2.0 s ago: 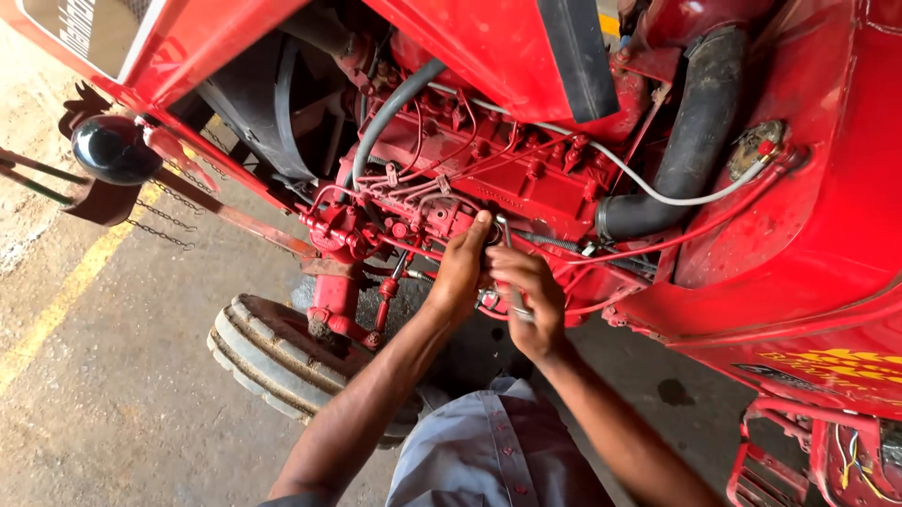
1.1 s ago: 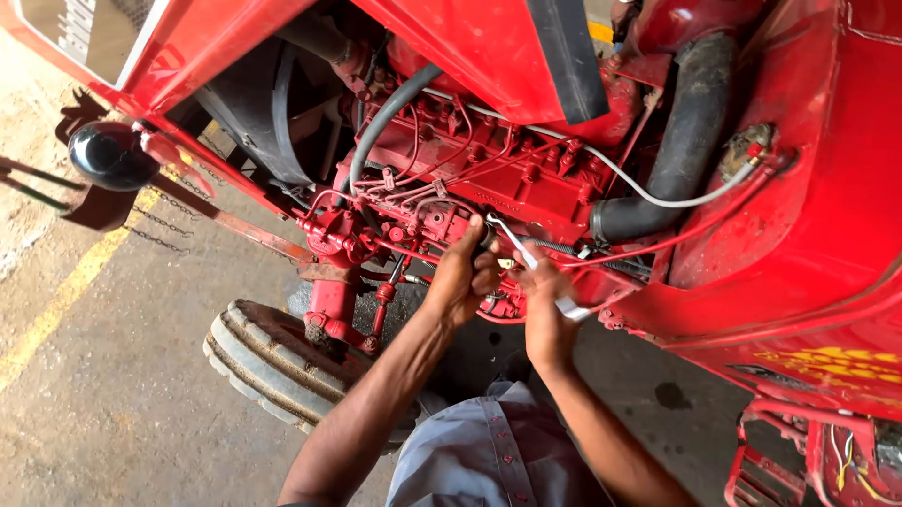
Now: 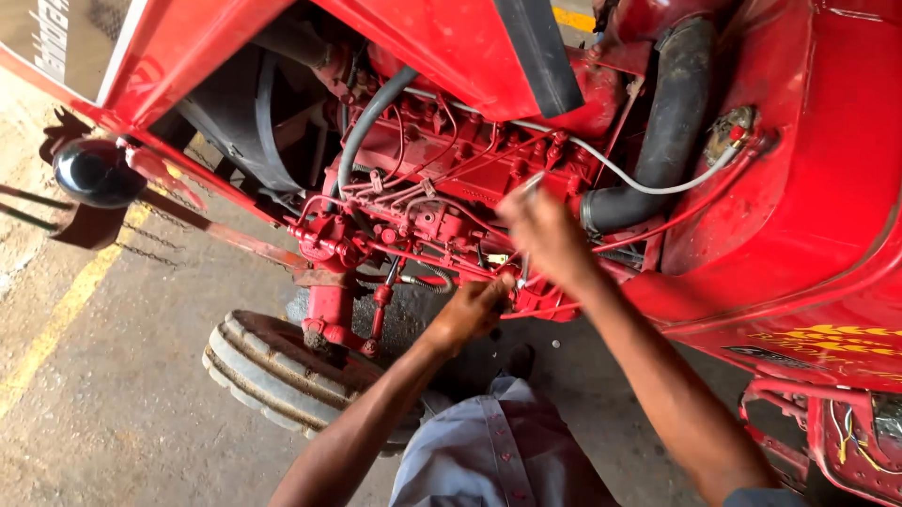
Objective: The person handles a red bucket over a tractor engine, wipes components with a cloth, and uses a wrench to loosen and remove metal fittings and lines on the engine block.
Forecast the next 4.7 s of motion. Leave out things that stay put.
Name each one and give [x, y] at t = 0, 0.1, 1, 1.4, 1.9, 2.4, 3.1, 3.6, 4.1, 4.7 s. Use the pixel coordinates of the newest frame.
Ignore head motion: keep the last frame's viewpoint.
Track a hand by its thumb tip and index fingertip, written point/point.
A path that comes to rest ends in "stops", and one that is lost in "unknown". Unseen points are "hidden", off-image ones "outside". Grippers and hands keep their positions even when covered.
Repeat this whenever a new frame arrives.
small silver ring wrench: [527, 225] [490, 240] [583, 255] [594, 315] [648, 328] [808, 378] outside outside outside outside
metal hose clamp: [506, 279] [508, 279] [537, 279] [555, 280] [616, 297] [774, 341] outside outside outside outside
left hand: [500, 273]/[501, 300] [487, 263]/[497, 276] [486, 258]/[480, 285] [552, 304]/[537, 276] [597, 298]/[593, 275] [747, 351]/[756, 321] outside [866, 391]/[898, 378] outside [875, 283]/outside
right hand: [510, 210]/[504, 215] [480, 248]/[480, 249] [575, 219]/[543, 227] [571, 293]/[560, 274] [619, 310]/[613, 288] [780, 355]/[764, 332] outside outside outside outside

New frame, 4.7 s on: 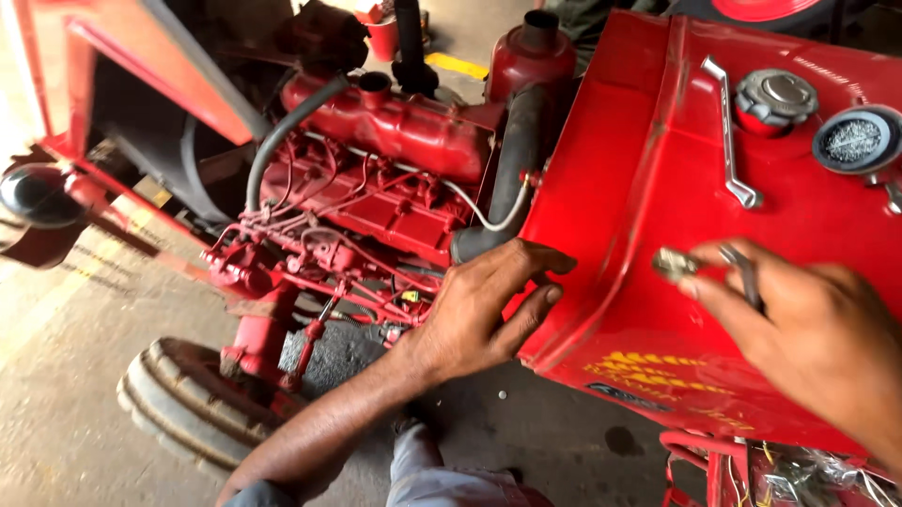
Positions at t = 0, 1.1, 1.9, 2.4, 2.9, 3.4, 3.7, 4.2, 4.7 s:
small silver ring wrench: [747, 279] [872, 271] hidden hidden hidden hidden hidden hidden hidden
metal hose clamp: [679, 263] [592, 131] stops
light grey cloth: hidden hidden hidden hidden hidden [845, 445] outside outside outside
clear plastic bag: hidden hidden [879, 323] [860, 324] [857, 332] [874, 404] [886, 417] outside outside
left hand: [548, 290]/[559, 263] [569, 237]/[593, 228] [821, 475]/[830, 473] [823, 359]/[821, 349] [845, 350]/[840, 343] [876, 495]/[878, 502] outside outside outside
right hand: [694, 287]/[701, 259] outside/[873, 216] outside outside [843, 467]/[820, 462] [836, 392]/[813, 388] [860, 427]/[840, 422] outside [737, 478]/[710, 450]

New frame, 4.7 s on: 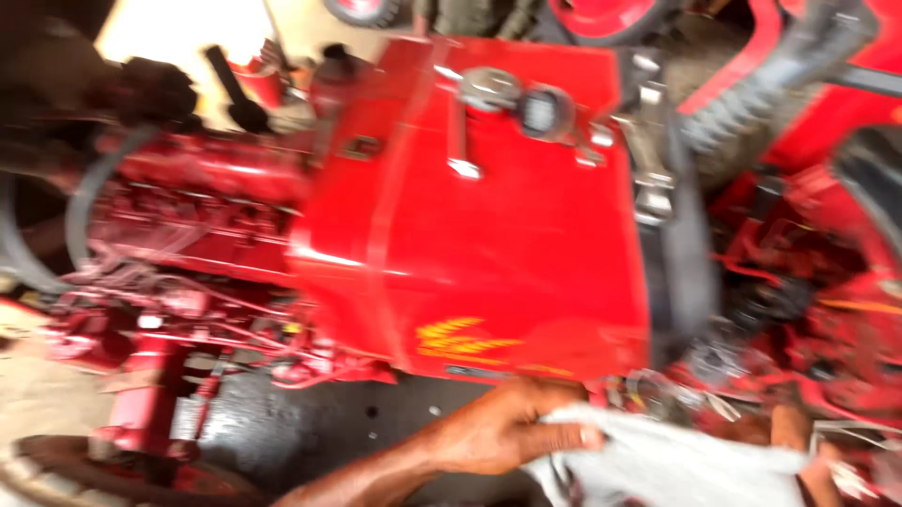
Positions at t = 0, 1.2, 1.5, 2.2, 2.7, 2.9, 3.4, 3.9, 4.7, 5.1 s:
light grey cloth: [676, 465] [216, 251] [213, 246] [168, 357] [196, 366] [216, 373] [136, 324] [155, 349] [132, 348] [150, 353]
grey rubber hose: [90, 183] [123, 164] [39, 243] [23, 272] [59, 281] [39, 277] [36, 276] [56, 285] [70, 291] [58, 288]
left hand: [593, 442]/[591, 430] [147, 174]/[133, 165] [114, 258]/[105, 247] [132, 300]/[140, 279] [122, 283]/[131, 273] [113, 279]/[112, 267] [125, 286]/[112, 266] [140, 299]/[140, 276] [128, 305]/[146, 294] [104, 297]/[124, 274]
right hand: [546, 427]/[532, 409] [238, 236]/[231, 219] [221, 223]/[219, 217] [150, 330]/[150, 339] [197, 340]/[196, 344] [238, 348]/[235, 345] [136, 329]/[144, 317] [166, 315]/[158, 317] [132, 319]/[127, 328] [178, 303]/[154, 306]

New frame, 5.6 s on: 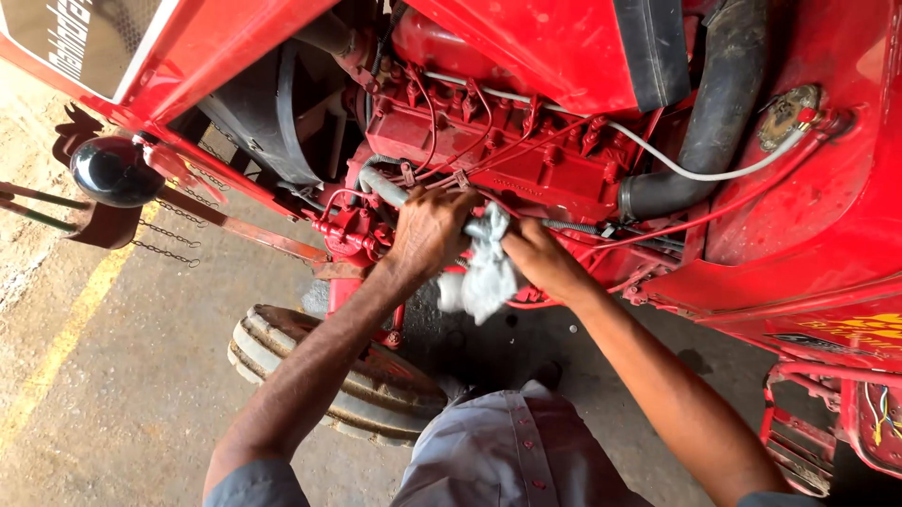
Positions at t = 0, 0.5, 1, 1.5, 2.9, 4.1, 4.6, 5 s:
light grey cloth: [483, 268] [560, 307] [683, 362] outside [733, 394] [390, 476] [388, 470] [379, 445]
red breather cap with mesh filter: hidden hidden outside outside [742, 417] [321, 496] [336, 448] [346, 416]
grey rubber hose: [406, 201] [390, 218] [389, 115] stops
left hand: [462, 232]/[472, 204] [457, 222]/[469, 191] [675, 345]/[657, 322] outside [760, 435]/[723, 381] outside/[304, 450] [327, 434]/[336, 386] [323, 407]/[336, 372]
right hand: [496, 235]/[483, 238] [601, 284]/[579, 269] [691, 318]/[672, 297] outside/[896, 426] [748, 386]/[715, 362] [379, 473]/[364, 432] [390, 483]/[375, 474] [378, 445]/[383, 437]

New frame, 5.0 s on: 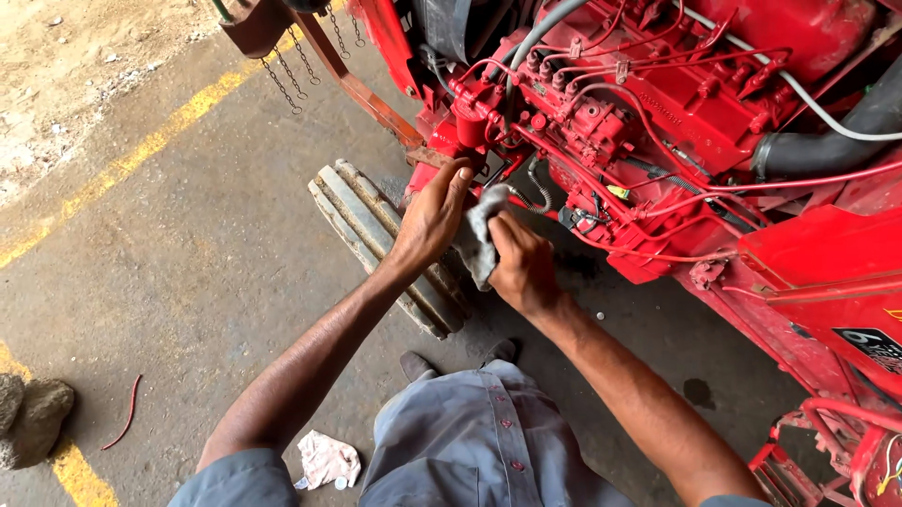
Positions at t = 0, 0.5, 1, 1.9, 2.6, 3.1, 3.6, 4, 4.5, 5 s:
light grey cloth: [482, 237] [511, 235] [480, 227] [484, 286] [484, 259] [502, 265] [489, 279] [486, 276] [517, 251] [486, 236]
red breather cap with mesh filter: [469, 197] [439, 169] [469, 184] [473, 200] [474, 203] [510, 220] [497, 202] [484, 203] [461, 199] [479, 209]
left hand: [464, 170]/[471, 163] [414, 136]/[439, 133] [450, 163]/[456, 157] [486, 203]/[470, 177] [454, 190]/[458, 182] [497, 203]/[499, 190] [489, 188]/[476, 173] [487, 197]/[476, 179] [440, 175]/[450, 164] [465, 188]/[471, 183]
right hand: [480, 238]/[490, 230] [511, 215]/[495, 199] [486, 214]/[472, 197] [488, 251]/[483, 238] [497, 214]/[487, 199] [518, 213]/[509, 200] [508, 222]/[499, 210] [495, 234]/[495, 225] [559, 221]/[551, 206] [493, 223]/[488, 206]

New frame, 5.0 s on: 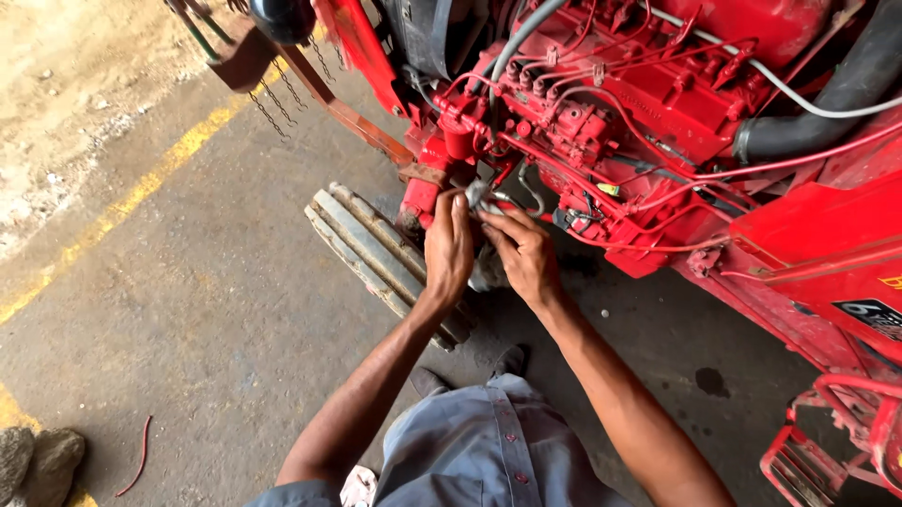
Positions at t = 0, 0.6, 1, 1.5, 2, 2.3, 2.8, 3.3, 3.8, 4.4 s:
light grey cloth: [483, 239] [505, 245] [484, 241] [471, 264] [477, 277] [490, 297] [485, 281] [515, 260] [601, 244] outside
red breather cap with mesh filter: [474, 214] [478, 231] [464, 226] [447, 219] [457, 223] [464, 230] [468, 230] [476, 225] [598, 226] [785, 180]
left hand: [458, 196]/[463, 190] [467, 201]/[473, 182] [488, 213]/[473, 165] [427, 186]/[444, 186] [427, 197]/[447, 202] [449, 194]/[465, 205] [456, 192]/[470, 200] [461, 199]/[475, 204] [605, 172]/[614, 177] [811, 117]/[794, 86]
right hand: [488, 227]/[482, 210] [526, 208]/[518, 206] [497, 225]/[484, 203] [477, 232]/[469, 208] [461, 250]/[472, 234] [482, 256]/[479, 242] [481, 258]/[484, 235] [527, 245]/[514, 223] [628, 235]/[619, 208] outside

